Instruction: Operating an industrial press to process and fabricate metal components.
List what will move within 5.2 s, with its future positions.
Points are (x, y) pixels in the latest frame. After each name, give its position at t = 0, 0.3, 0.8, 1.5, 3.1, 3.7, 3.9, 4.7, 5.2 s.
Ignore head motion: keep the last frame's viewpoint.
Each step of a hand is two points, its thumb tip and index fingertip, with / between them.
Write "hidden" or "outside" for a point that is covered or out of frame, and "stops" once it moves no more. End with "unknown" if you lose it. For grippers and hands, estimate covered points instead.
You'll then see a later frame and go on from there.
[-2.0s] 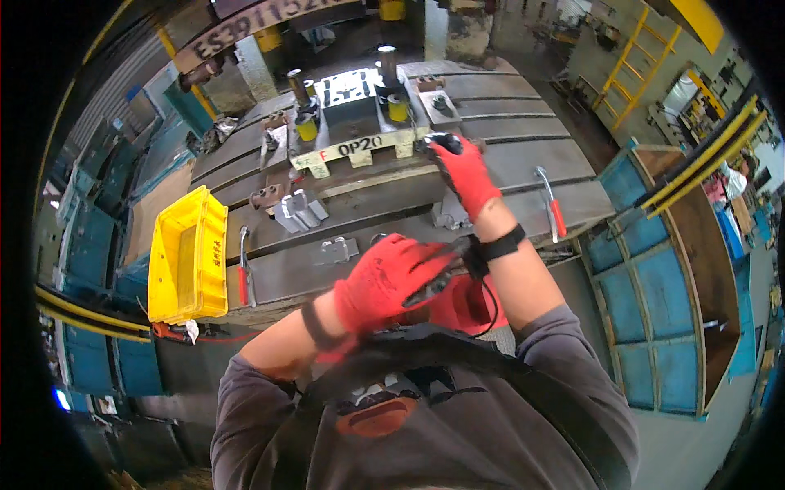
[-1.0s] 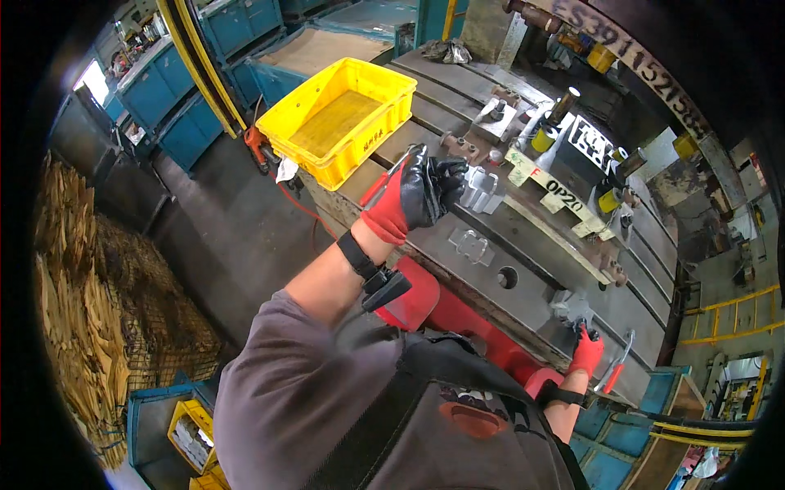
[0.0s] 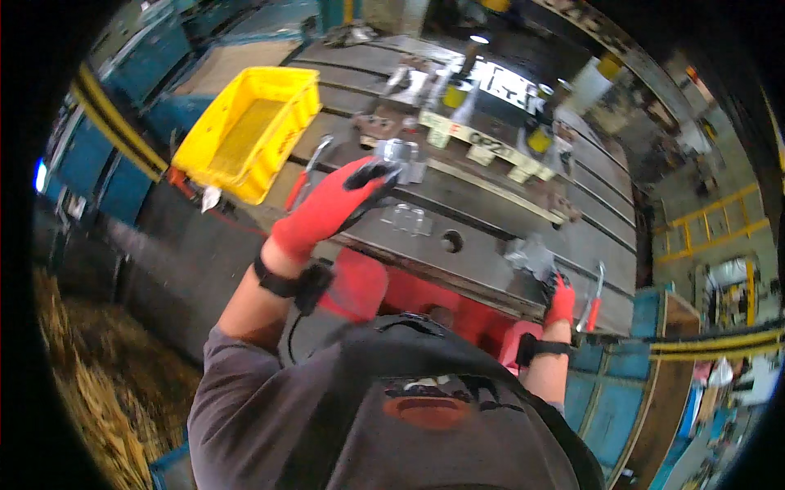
notched sheet metal blank: hidden (537, 260) (539, 256) (532, 261) (529, 262) (530, 261) (531, 261) (531, 213) (526, 148)
left hand: (385, 189)/(394, 169) (358, 246)/(356, 222) (369, 250)/(365, 223) (371, 251)/(366, 229) (348, 189)/(365, 193) (352, 195)/(371, 200) (355, 196)/(374, 199) (347, 204)/(362, 203) (264, 242)/(273, 241)
right hand: (554, 276)/(558, 273) (534, 285)/(558, 265) (550, 288)/(559, 267) (540, 287)/(548, 271) (549, 285)/(548, 284) (555, 283)/(554, 282) (556, 288)/(555, 285) (559, 234)/(566, 215) (545, 161)/(530, 146)

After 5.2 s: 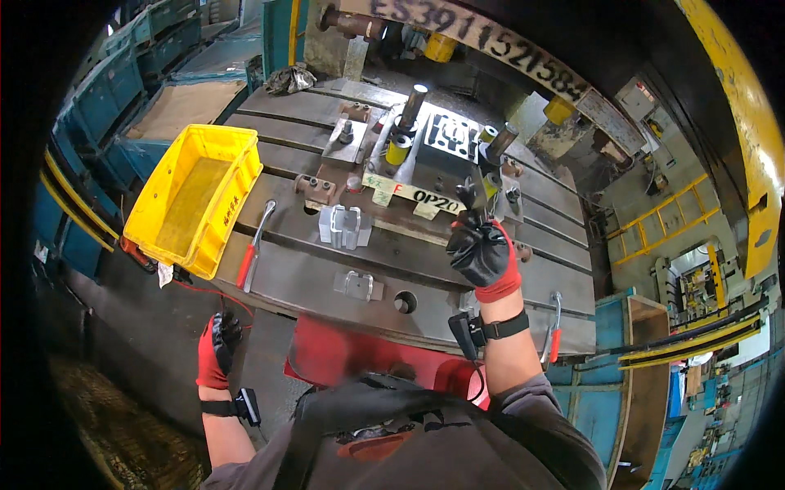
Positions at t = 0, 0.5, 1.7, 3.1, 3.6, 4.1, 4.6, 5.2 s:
notched sheet metal blank: (467, 196) (480, 146) (459, 132) (452, 132) (452, 132) (452, 132) (452, 132) (453, 125)
left hand: (220, 321)/(229, 317) (235, 333)/(244, 336) (249, 332)/(257, 341) (305, 361)/(307, 348) (296, 359)/(296, 351) (262, 324)/(264, 321) (437, 159)/(429, 152) (451, 106)/(440, 105)
right hand: (487, 218)/(471, 204) (496, 153)/(498, 148) (481, 131)/(489, 128) (477, 384)/(472, 384) (470, 381)/(467, 382) (533, 374)/(538, 379) (491, 315)/(504, 315) (487, 317)/(499, 316)

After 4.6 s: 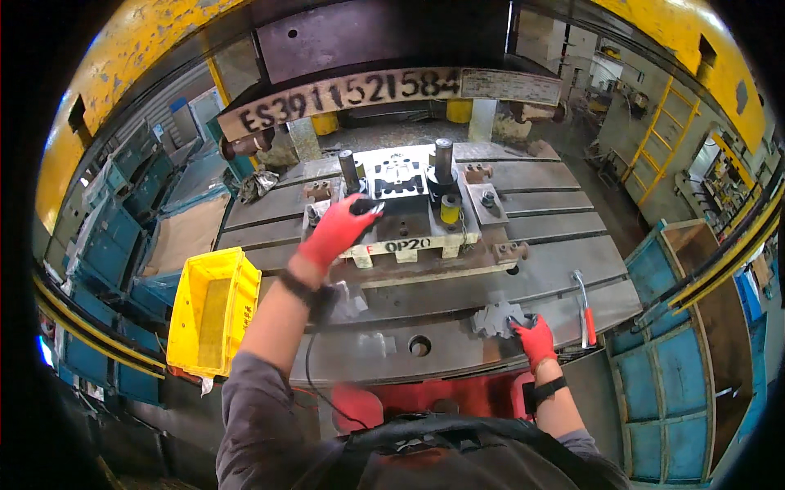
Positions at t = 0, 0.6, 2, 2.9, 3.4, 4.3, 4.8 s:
notched sheet metal blank: (397, 173) (395, 166) (377, 346) (379, 343) (378, 345) (371, 346) (371, 346)
notched sheet metal blank: (502, 317) (501, 319) (504, 310) (514, 307) (512, 311) (490, 266) (402, 169)
left hand: (378, 213)/(372, 208) (384, 150)/(376, 154) (365, 370)/(363, 330) (373, 362)/(370, 325) (374, 363)/(373, 324) (319, 367)/(310, 342) (305, 436)/(311, 436)
right hand: (512, 323)/(528, 316) (510, 326)/(524, 320) (526, 318)/(530, 311) (533, 317)/(532, 305) (542, 311)/(538, 306) (518, 261)/(515, 248) (421, 150)/(420, 147)

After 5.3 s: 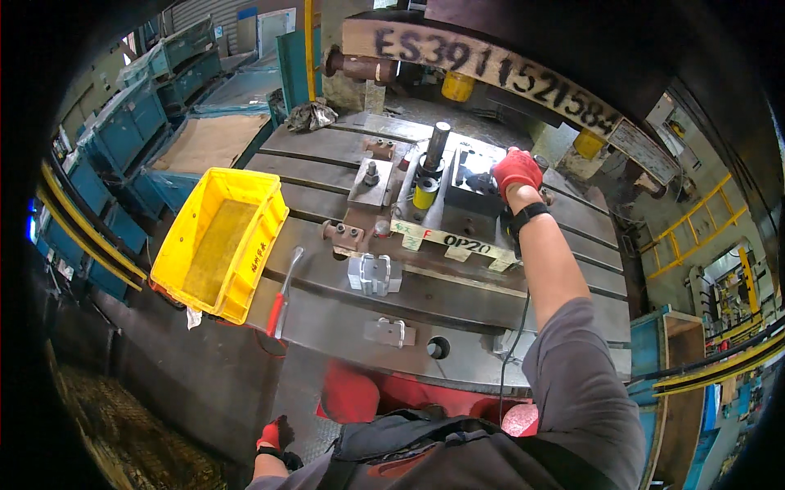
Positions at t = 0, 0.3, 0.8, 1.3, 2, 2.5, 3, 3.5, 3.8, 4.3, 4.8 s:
notched sheet metal blank: (482, 181) (477, 168) (483, 170) (483, 170) (483, 170) (483, 170) (483, 170) (483, 170) (483, 170) (462, 169) (466, 148)
left hand: (281, 415)/(286, 422) (285, 394)/(292, 397) (309, 386)/(312, 396) (327, 396)/(327, 398) (333, 395)/(333, 393) (337, 383)/(337, 379) (330, 391)/(332, 391) (332, 329)/(341, 315) (462, 193)/(453, 190) (458, 153)/(449, 153) (469, 157)/(469, 154)
right hand: (498, 160)/(512, 157) (492, 170)/(508, 160) (573, 298)/(579, 289) (526, 428)/(521, 428) (505, 416)/(504, 412) (499, 424)/(505, 413) (526, 418)/(523, 417) (561, 369)/(561, 366) (547, 348)/(545, 343) (534, 358)/(541, 346) (537, 358)/(544, 346)

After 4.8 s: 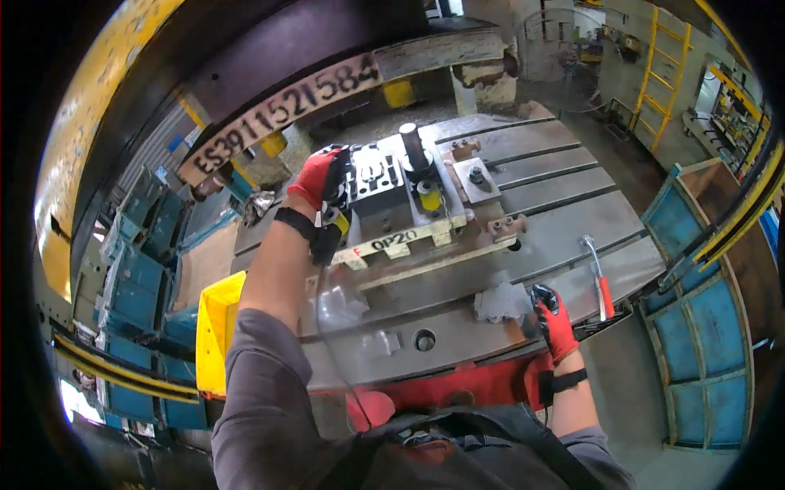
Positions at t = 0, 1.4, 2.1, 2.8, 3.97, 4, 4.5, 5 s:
notched sheet metal blank: (342, 165) (384, 343) (378, 347) stops
notched sheet metal blank: hidden (508, 290) (513, 293) (519, 283) (521, 308) (520, 307) (519, 306) (512, 306)
left hand: (349, 170)/(350, 167) (381, 362)/(372, 327) (349, 362)/(334, 336) (331, 373)/(324, 355) (432, 331)/(433, 331) (434, 330)/(435, 330) (441, 330)/(437, 332) (440, 312)/(444, 307)
right hand: (537, 302)/(540, 287) (532, 288)/(535, 288) (545, 283)/(542, 281) (550, 273)/(547, 272) (497, 320)/(499, 320) stops

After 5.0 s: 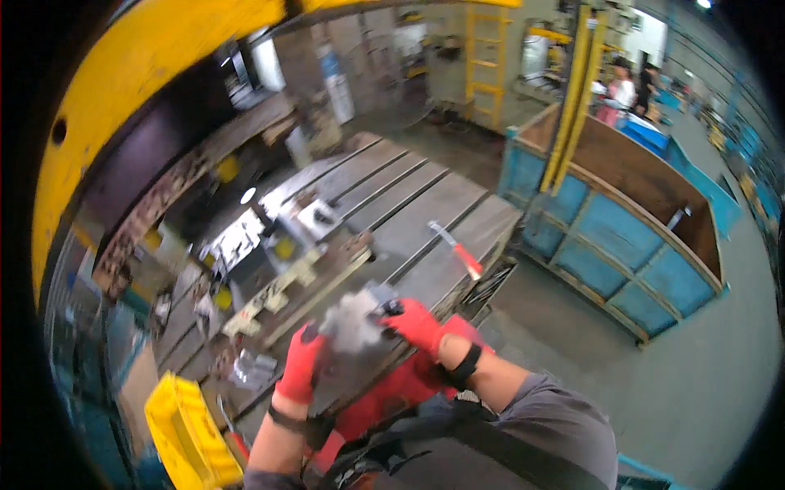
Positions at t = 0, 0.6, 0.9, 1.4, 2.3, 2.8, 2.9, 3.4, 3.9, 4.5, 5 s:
notched sheet metal blank: (378, 301) (408, 285) (425, 280) (382, 275) (247, 234) (236, 242) stops
notched sheet metal blank: (350, 316) (355, 307) (377, 302) (369, 311) stops
left hand: (326, 333)/(328, 328) (339, 317)/(342, 310) (359, 311)/(351, 299) (318, 339)/(304, 316) outside outside outside (326, 488)/outside (329, 489)/outside (345, 468)/(349, 466) (351, 466)/(349, 462)
right hand: (375, 320)/(379, 318) (441, 276)/(432, 275) (455, 276)/(449, 275) (413, 269)/(408, 263) (266, 220)/(264, 215) (244, 228)/(250, 219) (250, 229)/(254, 223) (234, 254)/(230, 236) (242, 269)/(240, 248) (506, 278)/(507, 277) (482, 335)/(478, 333)

